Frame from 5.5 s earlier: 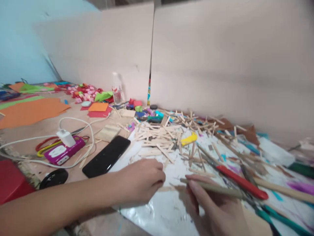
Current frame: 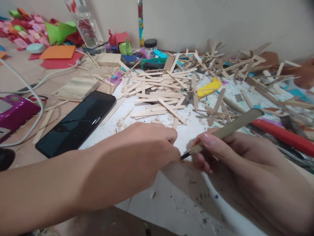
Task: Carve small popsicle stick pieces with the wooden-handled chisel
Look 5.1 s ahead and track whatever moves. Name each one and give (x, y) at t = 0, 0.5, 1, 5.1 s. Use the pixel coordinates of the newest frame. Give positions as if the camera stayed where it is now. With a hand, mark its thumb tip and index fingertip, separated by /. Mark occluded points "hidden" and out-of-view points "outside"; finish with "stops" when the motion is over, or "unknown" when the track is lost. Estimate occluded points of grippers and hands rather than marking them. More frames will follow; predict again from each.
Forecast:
wooden-handled chisel: (223, 132) (238, 132) (238, 134) hidden
wooden popsicle stick: (185, 163) (186, 163) (185, 161) outside
left hand: (151, 158)/(156, 170) (153, 162)/(156, 173) (150, 161)/(158, 169) outside
right hand: (198, 132)/(199, 165) (207, 137)/(198, 150) (202, 144)/(192, 151) unknown

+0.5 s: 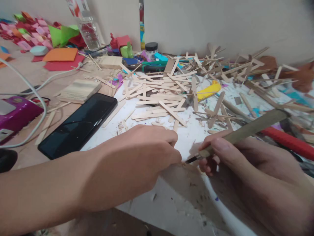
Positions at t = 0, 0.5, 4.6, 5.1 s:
wooden popsicle stick: (187, 165) (186, 164) outside hidden
left hand: (154, 164)/(157, 175) (151, 163)/(158, 171) outside outside
right hand: (207, 140)/(199, 152) (202, 147)/(193, 153) unknown

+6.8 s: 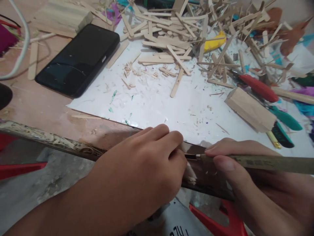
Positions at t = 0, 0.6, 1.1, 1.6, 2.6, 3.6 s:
wooden-handled chisel: (255, 163) (256, 168) (256, 163) (229, 132) hidden outside
wooden popsicle stick: (188, 169) (188, 170) (189, 170) (205, 160) (249, 135) (258, 108)
left hand: (172, 161)/(177, 165) (169, 158)/(178, 160) (172, 158)/(177, 163) (160, 154)/(172, 162) (216, 117)/(210, 132) (235, 106)/(237, 121)
right hand: (213, 155)/(207, 158) (210, 157)/(205, 158) (212, 155)/(207, 158) (193, 139)/(196, 160) unknown

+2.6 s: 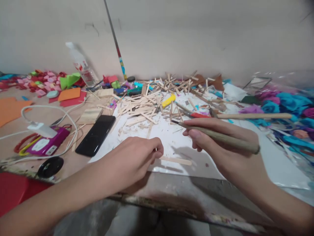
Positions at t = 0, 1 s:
wooden-handled chisel: (216, 136) (205, 143)
wooden popsicle stick: (174, 160) (175, 144)
left hand: (156, 153)/(157, 162) (166, 145)/(169, 153)
right hand: (186, 130)/(183, 126) (181, 141)/(178, 137)

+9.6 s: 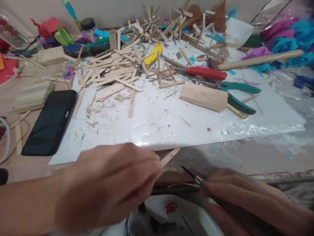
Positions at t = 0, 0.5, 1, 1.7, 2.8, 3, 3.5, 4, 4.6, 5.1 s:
wooden-handled chisel: (231, 208) (212, 167) (199, 136) (190, 137) (173, 113) (175, 119) (175, 119) (166, 121) (170, 125) (165, 118)
wooden popsicle stick: hidden (157, 154) (153, 156) (152, 158) (147, 145) (146, 145) (143, 146) (139, 148) (137, 149) (142, 150)

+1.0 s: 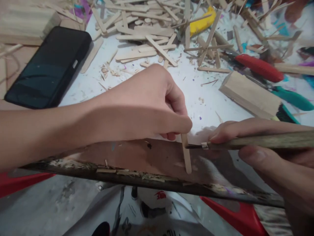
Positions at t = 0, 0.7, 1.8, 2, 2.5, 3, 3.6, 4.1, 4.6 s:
wooden-handled chisel: (255, 142) (245, 141) (259, 101) (255, 111) (249, 111) (233, 110) (239, 118) (230, 106) (233, 107)
wooden popsicle stick: (186, 151) (181, 153) (175, 134) (174, 135) (171, 135) (167, 137) (165, 137) (167, 139) (166, 140)
left hand: (181, 125)/(179, 136) (179, 125)/(179, 137) (174, 109)/(185, 115) (174, 111)/(184, 113) (170, 110)/(183, 116) (169, 116)/(178, 119) (166, 117)/(177, 119) stops
right hand: (232, 146)/(222, 134) (219, 154)/(211, 139) (213, 113)/(201, 113) (202, 121)/(198, 120) (203, 124)/(197, 121) (196, 120)/(196, 120) (204, 127)/(196, 126) (193, 113)/(197, 118) (197, 113)/(192, 122)

